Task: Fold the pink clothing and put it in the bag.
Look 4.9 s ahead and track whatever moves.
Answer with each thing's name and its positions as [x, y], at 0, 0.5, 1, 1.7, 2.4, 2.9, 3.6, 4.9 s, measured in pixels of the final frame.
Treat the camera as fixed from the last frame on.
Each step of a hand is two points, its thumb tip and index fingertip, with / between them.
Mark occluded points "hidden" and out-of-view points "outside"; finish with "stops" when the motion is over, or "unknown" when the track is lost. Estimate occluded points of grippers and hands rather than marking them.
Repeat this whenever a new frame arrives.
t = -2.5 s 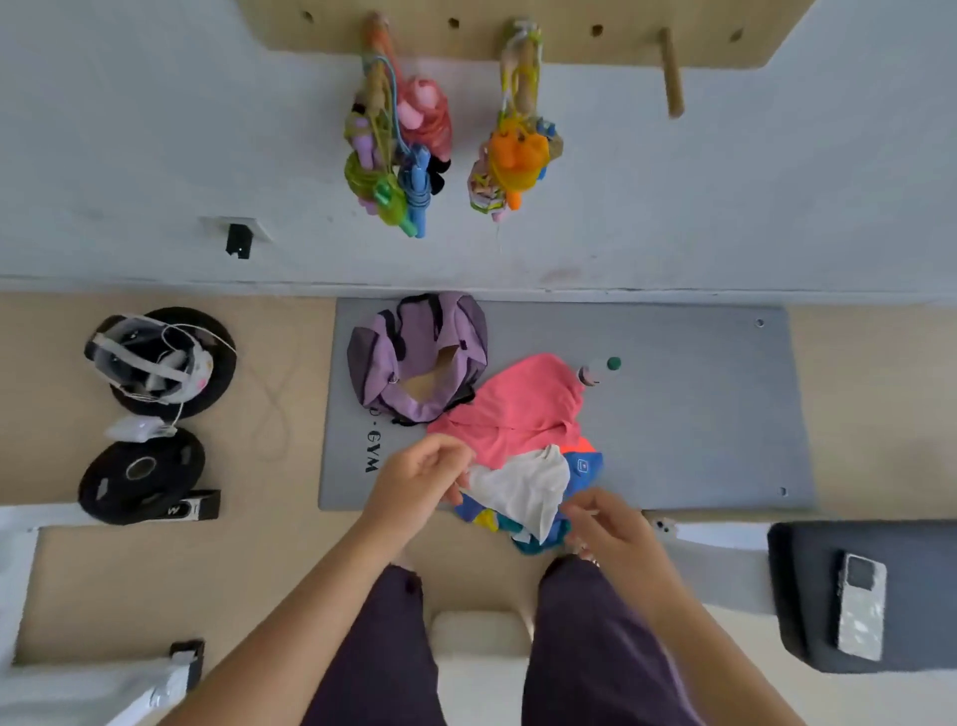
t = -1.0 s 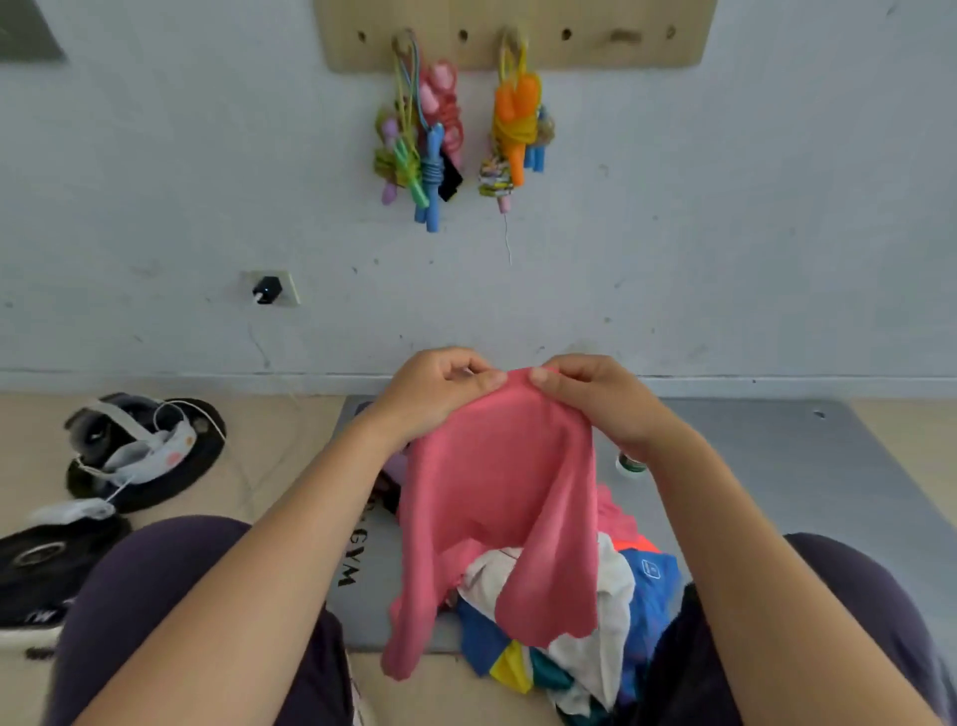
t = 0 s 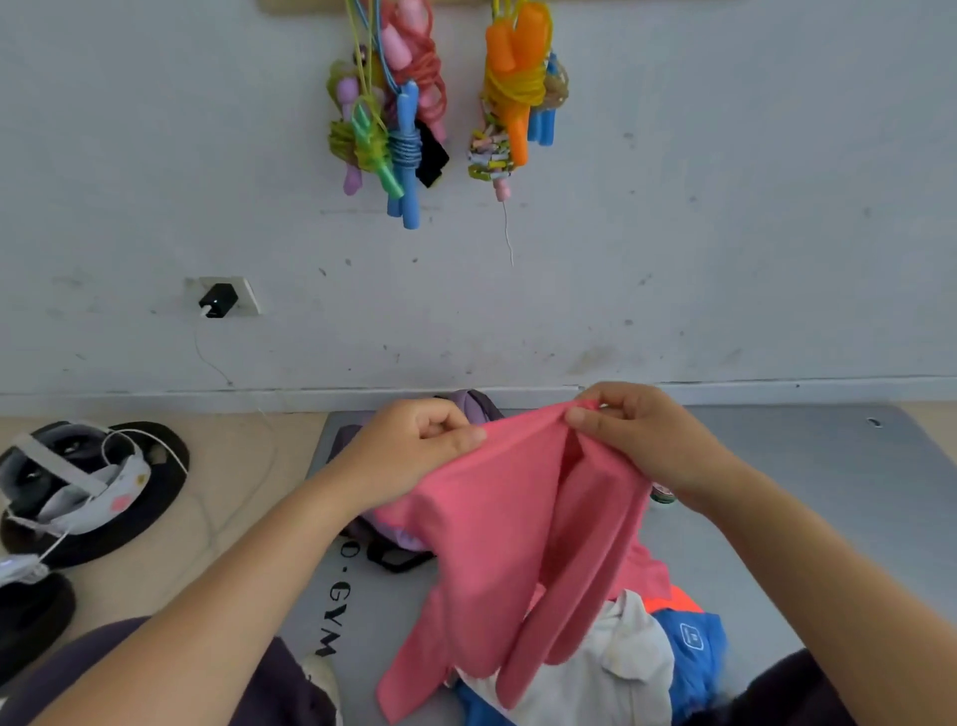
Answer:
pink cloth: [523, 531] [569, 523] [535, 556] [526, 530] [531, 564] [517, 552] [525, 567] [544, 591]
left hand: [486, 430]/[468, 451] [553, 479]/[549, 469] [517, 433]/[510, 424] [473, 460]/[468, 447] [519, 497]/[495, 489] [494, 462]/[496, 466] [520, 464]/[537, 471] [518, 528]/[511, 518]
right hand: [564, 414]/[568, 428] [550, 467]/[522, 418] [541, 496]/[560, 522] [545, 474]/[553, 478] [547, 488]/[551, 499] [537, 512]/[511, 482] [520, 500]/[516, 497] [539, 514]/[540, 533]

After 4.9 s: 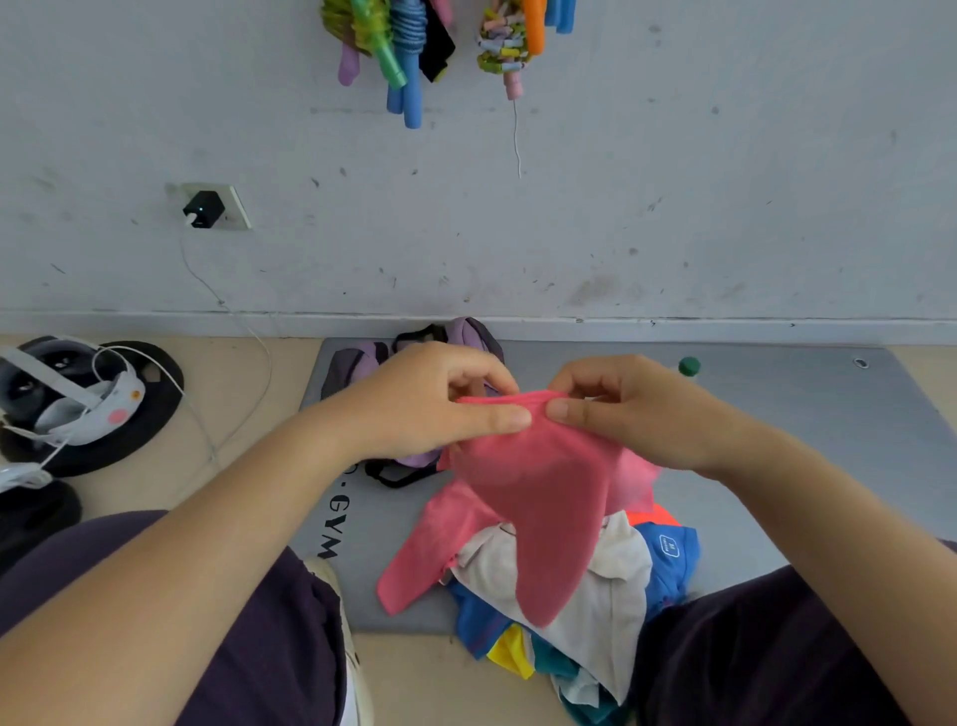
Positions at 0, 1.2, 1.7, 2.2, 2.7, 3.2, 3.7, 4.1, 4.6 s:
pink cloth: [546, 482] [515, 438] [523, 424] [500, 459] [543, 473] [507, 450] [537, 415] [456, 464] [543, 439]
left hand: [526, 415]/[519, 409] [424, 353]/[425, 362] [454, 338]/[453, 343] [512, 377]/[513, 379] [519, 375]/[540, 384] [523, 395]/[525, 386] [461, 363]/[461, 365] [492, 389]/[496, 389] [490, 336]/[488, 340]
right hand: [546, 406]/[547, 423] [621, 361]/[629, 366] [589, 377]/[583, 358] [547, 439]/[521, 402] [537, 397]/[546, 393] [564, 432]/[559, 391] [595, 368]/[597, 342] [559, 418]/[558, 343] [565, 396]/[588, 404]

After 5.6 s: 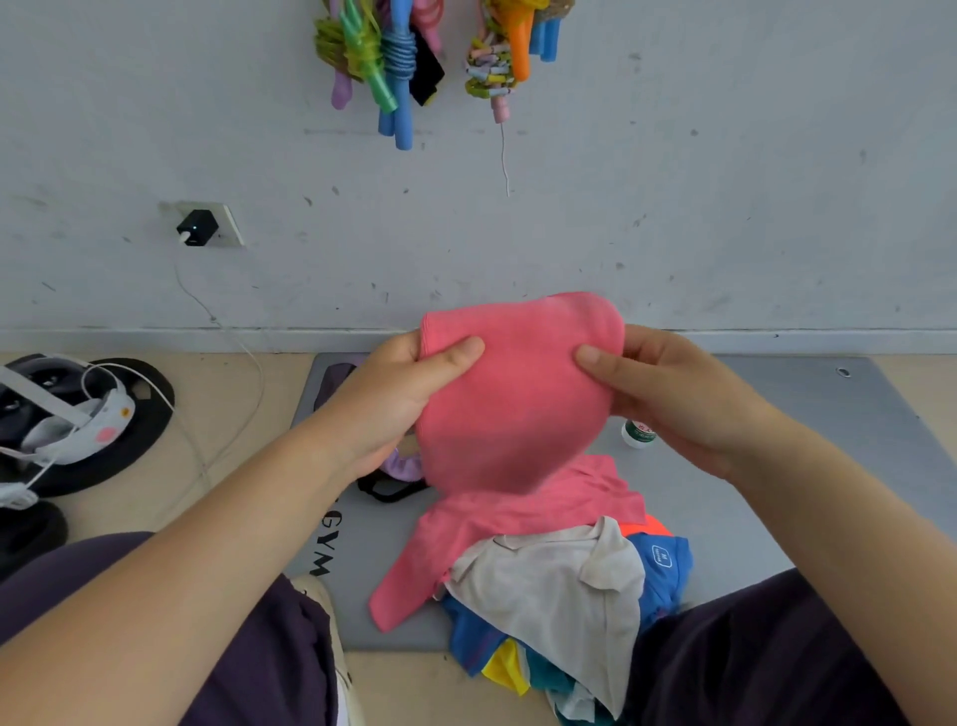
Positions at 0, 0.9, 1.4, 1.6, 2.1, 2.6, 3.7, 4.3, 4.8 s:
pink cloth: [513, 392] [513, 388] [524, 394] [527, 424] [505, 408] [510, 410] [477, 376] [514, 390] [419, 324]
left hand: [494, 335]/[494, 346] [464, 357]/[469, 316] [473, 334]/[459, 361] [496, 361]/[496, 369] [476, 336]/[473, 341] [482, 396]/[482, 336] [490, 353]/[492, 345] [521, 371]/[515, 348] [429, 287]/[419, 279]
right hand: [581, 353]/[553, 353] [574, 367]/[567, 336] [586, 327]/[584, 361] [603, 309]/[589, 343] [570, 353]/[589, 273] [558, 409]/[553, 350] [506, 411]/[530, 413] [533, 363]/[538, 373] [431, 317]/[429, 322]

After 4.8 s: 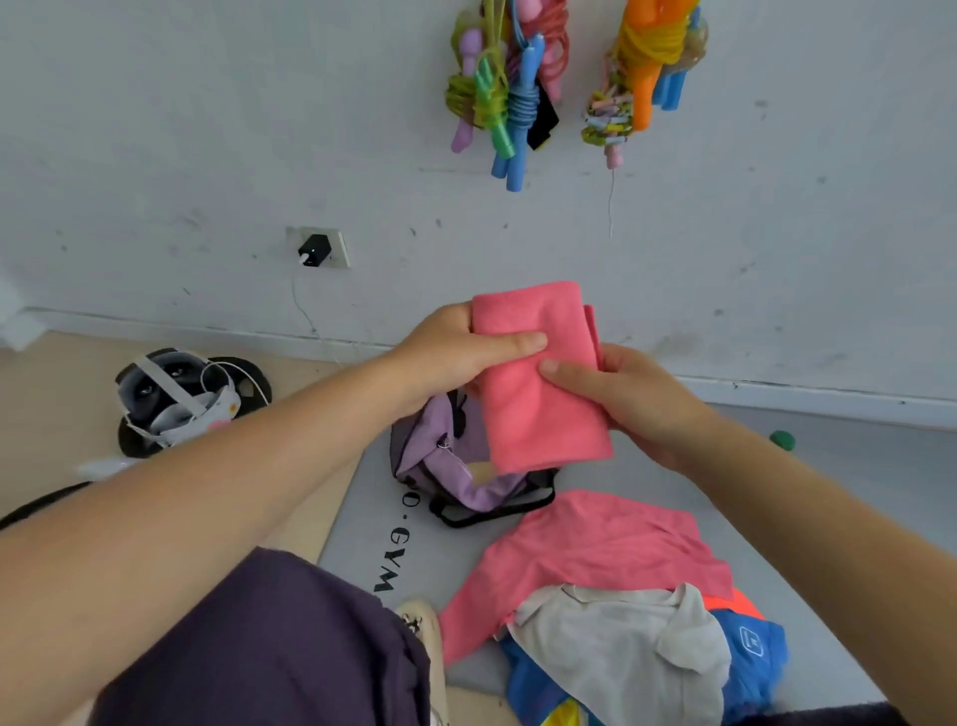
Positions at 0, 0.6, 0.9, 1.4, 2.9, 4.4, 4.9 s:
pink cloth: [540, 377] [508, 425] [534, 449] [522, 423] [453, 440] [453, 440] hidden
pink cloth: [583, 551] [583, 551] [583, 551] [583, 551] [583, 551] [586, 542] [581, 486]
purple duffel bag: [456, 449] [456, 449] [474, 419] [478, 427] [490, 429] stops
left hand: [545, 337]/[531, 326] [487, 467]/[467, 473] [450, 450]/[421, 450] [458, 432]/[442, 395] [448, 441]/[427, 415] [578, 550]/[574, 534] [584, 438]/[562, 450]
right hand: [545, 367]/[536, 368] [499, 415]/[510, 416] [526, 443]/[542, 446] [527, 423]/[534, 420] [480, 423]/[487, 421] [596, 563]/[597, 554] [594, 435]/[603, 447]

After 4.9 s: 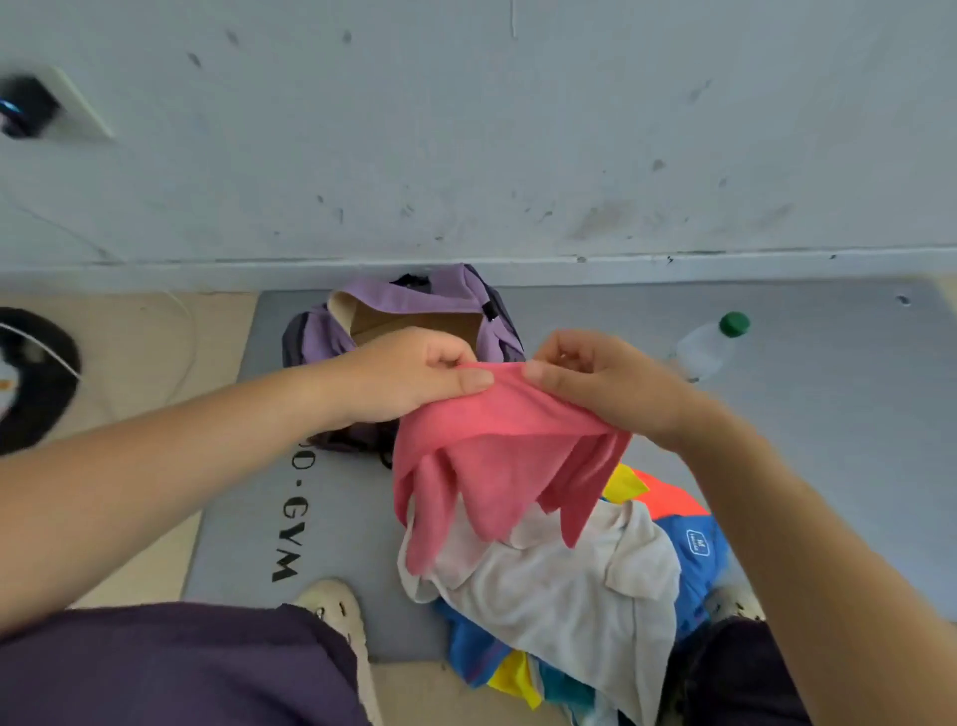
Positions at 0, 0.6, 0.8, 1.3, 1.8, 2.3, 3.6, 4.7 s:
pink cloth: [505, 442] hidden hidden hidden outside hidden hidden outside
left hand: [501, 380]/[473, 396] [864, 627]/[781, 458] [679, 527]/[649, 524] [583, 505]/[594, 537] [472, 455]/[457, 471] [561, 513]/[523, 531] [735, 672]/[642, 629] [482, 465]/[475, 417]

